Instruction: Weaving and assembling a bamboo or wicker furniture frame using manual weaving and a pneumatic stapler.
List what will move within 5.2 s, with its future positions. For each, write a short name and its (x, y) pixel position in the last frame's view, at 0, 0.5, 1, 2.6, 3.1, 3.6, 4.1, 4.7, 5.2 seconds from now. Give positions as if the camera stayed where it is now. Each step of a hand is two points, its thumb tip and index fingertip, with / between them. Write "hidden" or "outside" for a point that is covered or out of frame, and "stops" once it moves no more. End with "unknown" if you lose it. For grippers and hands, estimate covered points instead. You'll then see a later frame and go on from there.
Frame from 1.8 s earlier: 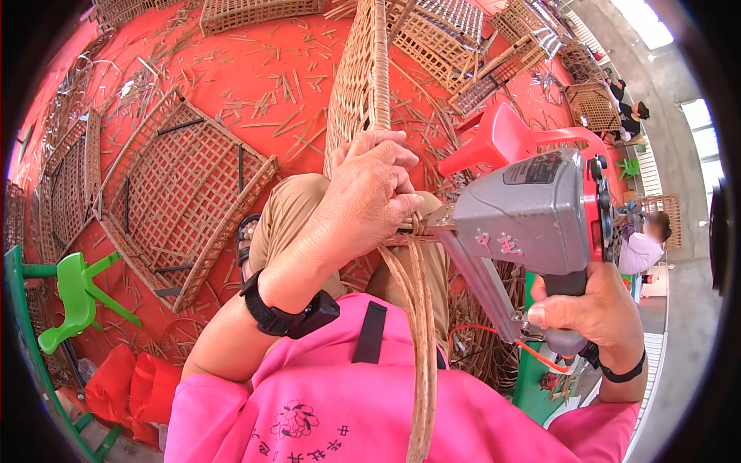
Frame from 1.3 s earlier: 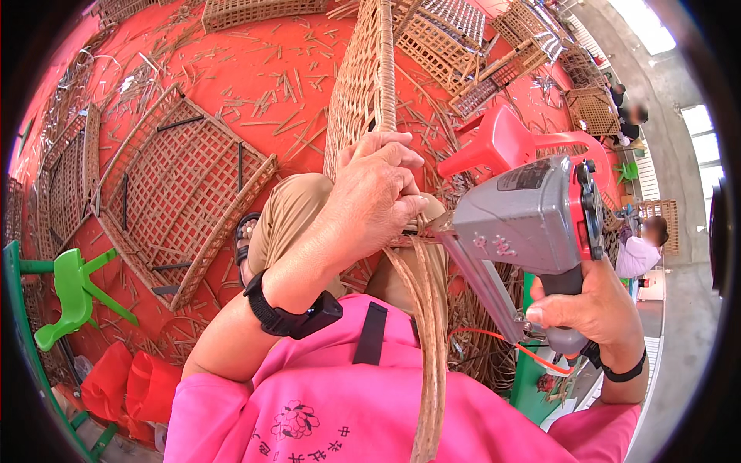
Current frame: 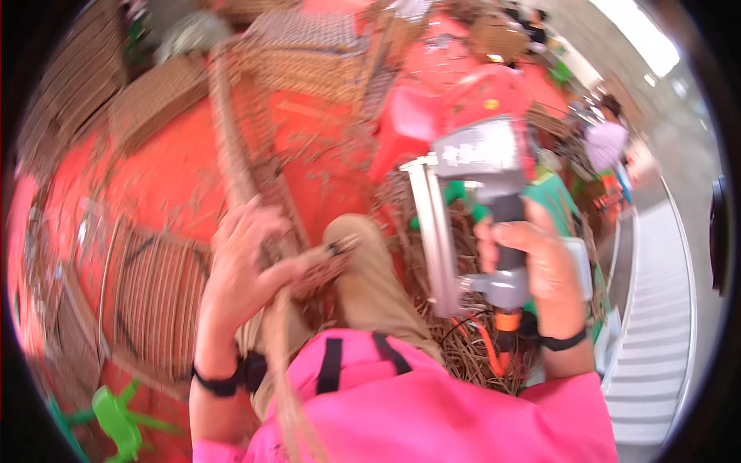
grey pneumatic stapler: (486, 191) (491, 166) (483, 167) stops
pink-handled cutters: hidden (517, 203) (512, 206) (401, 257) (435, 289) (380, 324) (376, 276) (300, 281) (256, 288)
woven wicker frame: (249, 185) (307, 148) (307, 143) (232, 140) (232, 140) (202, 168) (224, 158) (236, 175) (232, 177)
flat wicker strip: (281, 376) hidden hidden hidden hidden (308, 392) (289, 392) (284, 409) (283, 405)
left hand: (293, 267)/(280, 232) (264, 266)/(264, 247) (265, 270)/(262, 251) (344, 345)/(319, 304) (352, 293)/(350, 258) (328, 234)/(317, 216) (295, 254)/(297, 238) (287, 260)/(291, 230) (288, 266)/(289, 232)
right hand: (497, 241)/(485, 201) (474, 175)/(495, 164) (513, 181)/(518, 179) (414, 266)/(417, 234) (408, 334)/(339, 233) (408, 271)/(335, 220) (394, 289)/(382, 218) (370, 267)/(360, 221) (372, 257)/(348, 216)

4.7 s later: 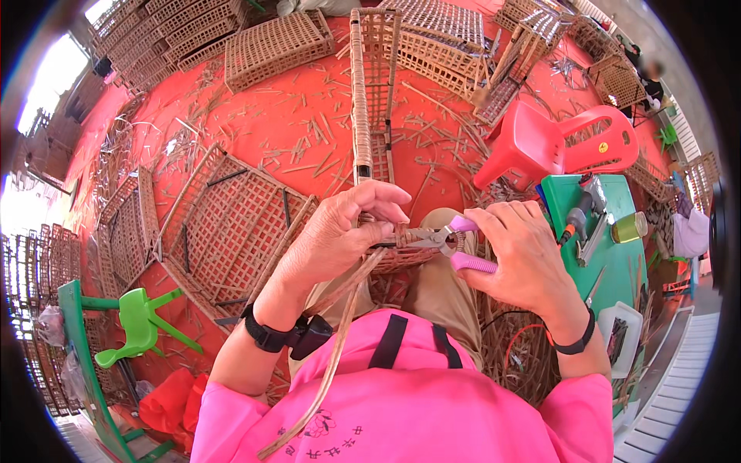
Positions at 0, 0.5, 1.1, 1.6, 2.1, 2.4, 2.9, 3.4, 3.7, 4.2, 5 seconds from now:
pink-handled cutters: (452, 244) (440, 235) (423, 236) (591, 233) (588, 240) (590, 253) (585, 261) (592, 271) stops
woven wicker frame: (370, 133) (365, 133) (399, 110) (416, 111) (421, 113) (422, 116) (418, 120) (418, 118) (415, 117) (400, 117) (394, 105)
left hand: (393, 228)/(407, 201) (391, 234)/(404, 202) (381, 226)/(388, 199) (388, 256)/(390, 226) (386, 277)/(397, 244) (380, 269)/(394, 240) (382, 267)/(403, 234) (386, 257)/(398, 236) (373, 250)/(375, 232) (336, 295)/(338, 263) (354, 327)/(380, 288)
right hand: (465, 262)/(473, 216) (468, 253)/(461, 207) (449, 250)/(459, 225) (572, 234)/(597, 231) (578, 244)/(594, 252) (584, 246)/(594, 263) (584, 257)/(595, 266) (592, 249)/(616, 248) (559, 229)/(588, 217) (469, 225)/(494, 198) (370, 263)/(370, 232)

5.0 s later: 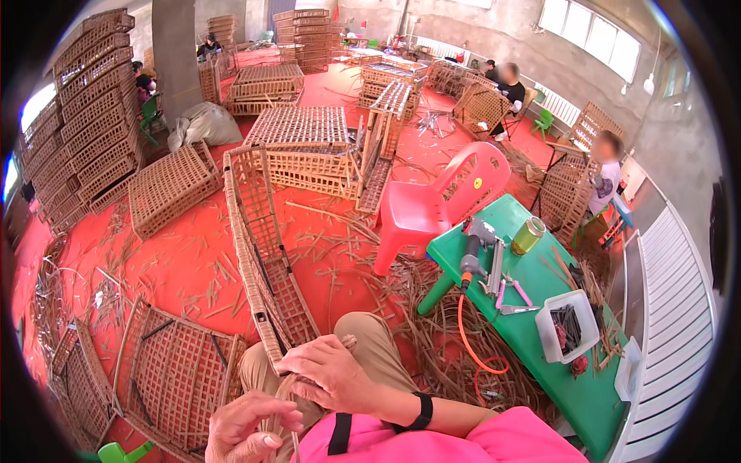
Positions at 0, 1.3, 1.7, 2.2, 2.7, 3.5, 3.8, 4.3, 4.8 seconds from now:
woven wicker frame: (264, 260) (245, 291) (247, 272) (237, 272) (246, 284) (234, 272) (242, 267) (238, 272) (233, 293)
flat wicker strip: hidden hidden hidden (370, 350) (376, 313) (346, 326) (348, 331) (336, 315) (332, 303)
flat wicker strip: hidden (316, 437) (311, 425) (338, 366) (368, 295) (308, 298) (300, 278) (307, 272) (298, 285)
left hand: (279, 437)/(294, 408) (301, 388)/(295, 380) (300, 382)/(293, 366) (303, 360)/(302, 342) (299, 346)/(300, 333) (305, 350)/(305, 335) (302, 352)/(304, 338) (311, 353)/(308, 338) (324, 349)/(318, 331)
right hand: (293, 388)/(281, 366) (323, 364)/(313, 338) (302, 385)/(299, 371) (312, 369)/(310, 364) (342, 352)/(341, 357) (324, 360)/(323, 363) (324, 364)/(324, 364) (322, 355)/(317, 352) (324, 340)/(322, 344)

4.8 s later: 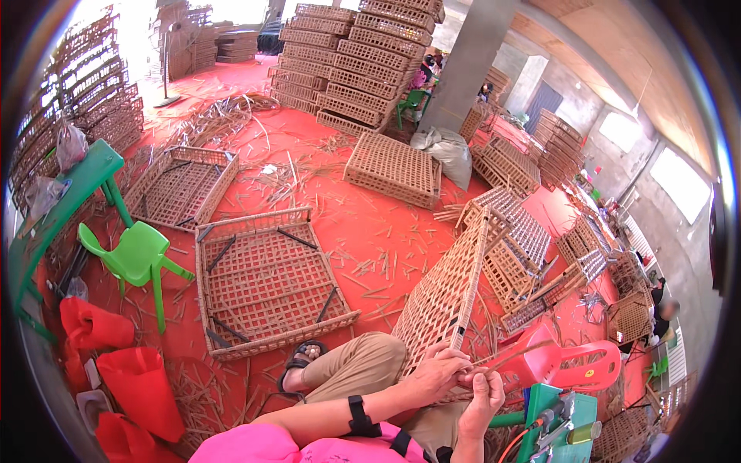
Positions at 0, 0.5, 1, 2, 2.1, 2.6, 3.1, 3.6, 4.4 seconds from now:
woven wicker frame: (446, 295) (460, 302) (467, 329) (460, 329) (461, 329) (459, 327) (464, 326) (458, 340) (447, 358)
flat wicker strip: (509, 357) (497, 369) (519, 369) (528, 347) (529, 345) (510, 321) (459, 365) (441, 380) hidden
flat wicker strip: (493, 330) (483, 333) (458, 303) (494, 354) (493, 355) (479, 331) (480, 319) stops
left hand: (458, 379)/(470, 366) (442, 389)/(452, 382) (441, 390)/(442, 385) (458, 382)/(462, 378) (457, 383)/(462, 379) (447, 384)/(453, 377) (448, 386)/(455, 381) (443, 406)/(456, 392) (421, 404)/(434, 362)
right hand: (482, 373)/(473, 374) (471, 388)/(459, 391) (504, 380)/(491, 373) (523, 375)/(505, 378) (525, 373)/(507, 377) (515, 337)/(500, 341) (467, 335)/(456, 340) (440, 381)/(440, 375) (448, 399)/(440, 376)

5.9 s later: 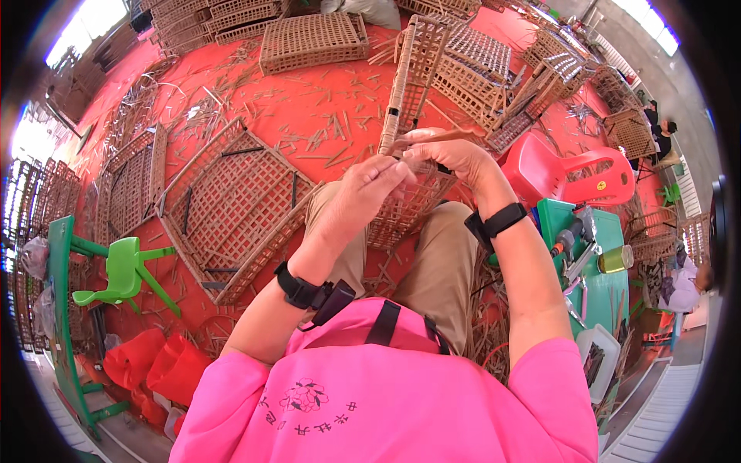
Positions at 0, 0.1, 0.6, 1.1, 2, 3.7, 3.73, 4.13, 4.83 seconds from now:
flat wicker strip: hidden hidden hidden hidden hidden hidden hidden (412, 169) (407, 110)
flat wicker strip: (446, 137) (445, 134) (455, 186) (448, 259) (395, 288) (381, 268) (374, 266) (399, 256) (397, 251)
left hand: (399, 166)/(406, 184) (403, 177)/(399, 180) (434, 218)/(444, 209) (383, 207)/(383, 203) (387, 199)/(388, 192) (373, 160)/(373, 157) (379, 157)/(379, 153) (390, 165)/(392, 153) (421, 61)/(420, 59)
right hand: (405, 158)/(396, 148) (406, 158)/(395, 147) (403, 162)/(392, 150) (404, 159)/(395, 148) (405, 165)/(396, 150) (406, 164)/(395, 152) (405, 164)/(395, 152) (402, 163)/(392, 156) (411, 146)/(409, 140)

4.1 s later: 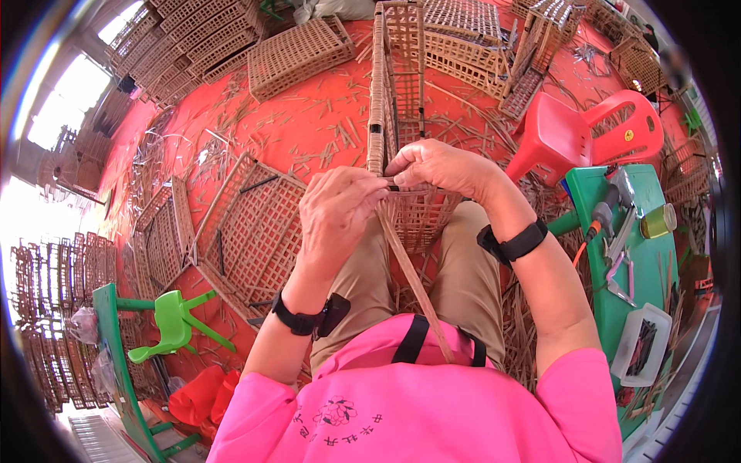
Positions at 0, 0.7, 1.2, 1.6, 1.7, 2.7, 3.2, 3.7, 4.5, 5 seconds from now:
woven wicker frame: (395, 122) (389, 123) (392, 126) (385, 127) (386, 123) (396, 111) (393, 107) (359, 121) (356, 131) (378, 126)
flat wicker strip: (405, 192) (385, 123) (380, 143) hidden hidden hidden hidden hidden hidden hidden
flat wicker strip: (415, 284) (410, 283) (418, 279) (367, 222) (357, 217) (390, 233) (405, 240) (405, 263) (395, 266) (400, 273)
left hand: (379, 194)/(379, 180) (382, 62)/(381, 59) (393, 115)/(388, 104) (402, 267)/(396, 260) (393, 244)/(389, 231) (400, 215)/(394, 213) (403, 200)/(403, 218) (415, 219)/(416, 237) (402, 220)/(402, 244) (395, 240)/(403, 242)
right hand: (398, 183)/(387, 175) (401, 163)/(399, 155) (394, 196)/(395, 170) (402, 189)/(392, 152) (399, 191)/(387, 153) (404, 191)/(383, 158) (404, 181)/(389, 150) (419, 194)/(400, 164) (417, 208)/(405, 178) (404, 204)/(398, 194)

